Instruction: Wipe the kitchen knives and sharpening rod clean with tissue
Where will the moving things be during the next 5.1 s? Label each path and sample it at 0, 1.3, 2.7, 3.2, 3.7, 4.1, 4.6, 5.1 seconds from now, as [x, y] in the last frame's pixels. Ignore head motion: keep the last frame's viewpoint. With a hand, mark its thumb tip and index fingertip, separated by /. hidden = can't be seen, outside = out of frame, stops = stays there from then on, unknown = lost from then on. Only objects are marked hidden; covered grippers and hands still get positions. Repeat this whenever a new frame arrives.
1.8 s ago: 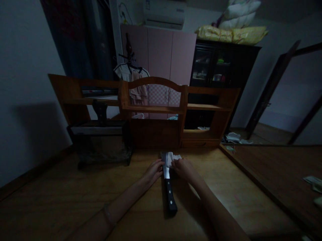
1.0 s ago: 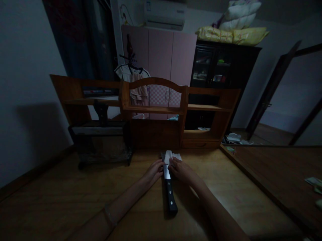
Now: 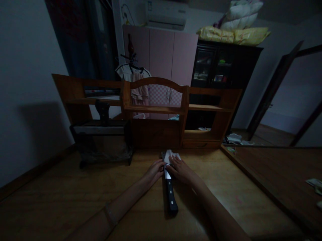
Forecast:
white tissue: [171, 156] [172, 157] [173, 156] [173, 156] [168, 155] [165, 155] stops

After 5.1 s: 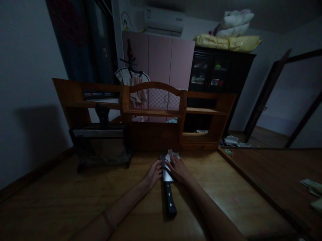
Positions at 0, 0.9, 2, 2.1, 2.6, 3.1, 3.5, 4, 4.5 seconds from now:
white tissue: [163, 156] [159, 155] [162, 169] [163, 166] [165, 170] [167, 172] [167, 173] [169, 165] [166, 162]

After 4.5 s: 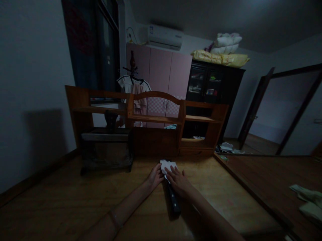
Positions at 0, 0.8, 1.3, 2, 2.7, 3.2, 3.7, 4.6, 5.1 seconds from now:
white tissue: [168, 166] [168, 169] [169, 172] [169, 172] [167, 176] stops

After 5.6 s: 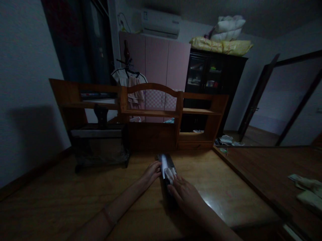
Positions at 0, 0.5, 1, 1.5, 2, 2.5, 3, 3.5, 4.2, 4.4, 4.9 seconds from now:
white tissue: [171, 174] [160, 173] [167, 169] [161, 155] [156, 153] [157, 160] [159, 165] [159, 157] stops
left hand: [163, 164]/[162, 164] [161, 162]/[160, 163] [161, 163]/[163, 162] [161, 162]/[163, 162] [157, 158]/[162, 161] [151, 155]/[162, 159] [152, 155]/[163, 158] [152, 155]/[162, 158] [156, 157]/[163, 159] [157, 157]/[163, 160] [160, 160]/[163, 160]
right hand: [172, 189]/[168, 181] [167, 181]/[161, 173] [172, 179]/[168, 169] [160, 163]/[160, 155] [156, 156]/[154, 156] [160, 164]/[157, 160] [162, 178]/[159, 166] [159, 169]/[159, 156] [158, 166]/[158, 155] stops

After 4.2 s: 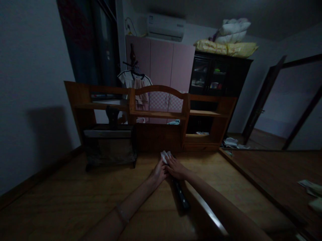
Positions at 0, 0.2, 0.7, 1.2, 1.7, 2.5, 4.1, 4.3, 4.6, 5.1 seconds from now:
white tissue: [166, 157] [165, 157] [165, 156] [165, 156] [165, 156] [165, 157] [168, 176] [169, 175] [178, 174] [178, 175]
left hand: [163, 158]/[170, 160] [164, 158]/[170, 161] [167, 161]/[170, 161] [169, 164]/[168, 163] stops

